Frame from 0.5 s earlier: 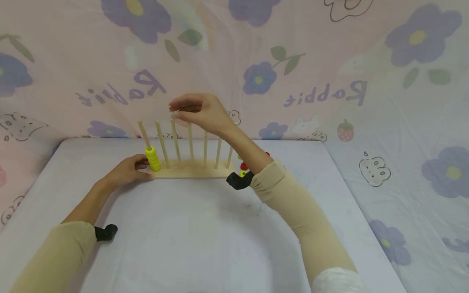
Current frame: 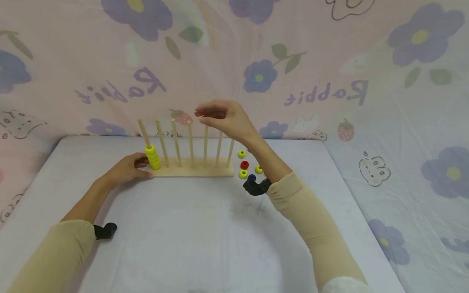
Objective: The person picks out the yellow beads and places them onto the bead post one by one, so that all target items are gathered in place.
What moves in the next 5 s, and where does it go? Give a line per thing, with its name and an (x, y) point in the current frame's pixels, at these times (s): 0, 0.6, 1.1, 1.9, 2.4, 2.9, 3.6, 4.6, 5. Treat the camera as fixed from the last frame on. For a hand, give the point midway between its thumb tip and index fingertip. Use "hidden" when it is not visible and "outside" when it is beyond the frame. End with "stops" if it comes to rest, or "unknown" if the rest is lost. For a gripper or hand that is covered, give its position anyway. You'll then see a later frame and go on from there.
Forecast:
yellow bead: (259, 169) (259, 169) (259, 169) (259, 169) (259, 169) (259, 169) (258, 169) (256, 167) (257, 158)
right hand: (199, 115) (223, 121) (245, 127) (261, 150) (265, 160) (266, 165) (262, 169) (260, 166) (260, 158)

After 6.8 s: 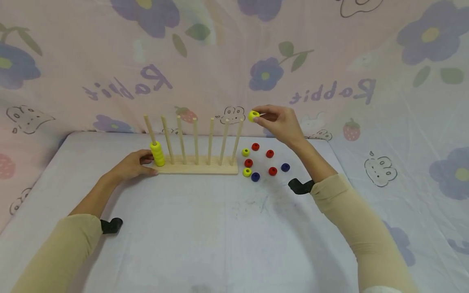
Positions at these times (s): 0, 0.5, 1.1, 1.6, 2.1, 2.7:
yellow bead: (254, 116) (241, 109) (222, 105) (201, 104) (183, 104) (162, 103)
right hand: (256, 116) (243, 109) (222, 106) (201, 105) (182, 104) (161, 104)

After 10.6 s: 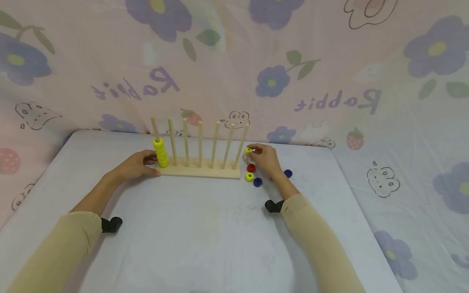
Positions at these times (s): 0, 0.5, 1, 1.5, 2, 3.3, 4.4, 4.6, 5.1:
yellow bead: (248, 151) (251, 144) (253, 135) (255, 124) (253, 116) (217, 108) (183, 106) (177, 106) (162, 108)
right hand: (249, 151) (252, 143) (253, 134) (256, 123) (253, 115) (217, 108) (182, 107) (176, 107) (161, 109)

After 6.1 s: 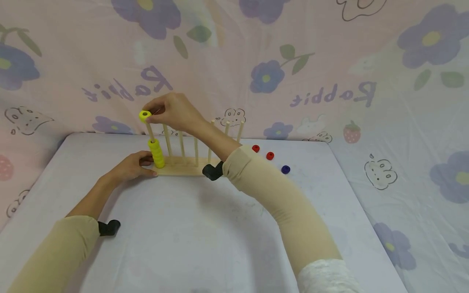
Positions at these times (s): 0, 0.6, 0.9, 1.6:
yellow bead: (145, 116) (146, 122) (152, 138) (152, 138)
right hand: (145, 115) (146, 119) (148, 114) (161, 103)

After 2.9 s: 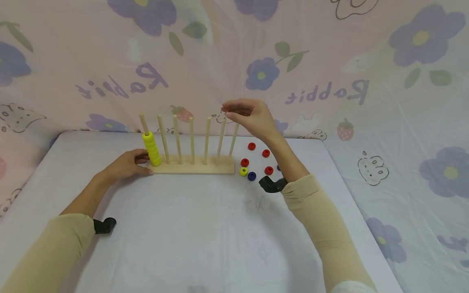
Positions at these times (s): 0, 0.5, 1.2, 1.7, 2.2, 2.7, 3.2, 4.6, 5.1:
yellow bead: (243, 171) (243, 171) (243, 171) (243, 171) (243, 171) (243, 171) (242, 171) (245, 163) (247, 154)
right hand: (226, 110) (244, 119) (252, 144) (251, 159) (250, 166) (247, 170) (244, 173) (246, 166) (248, 156)

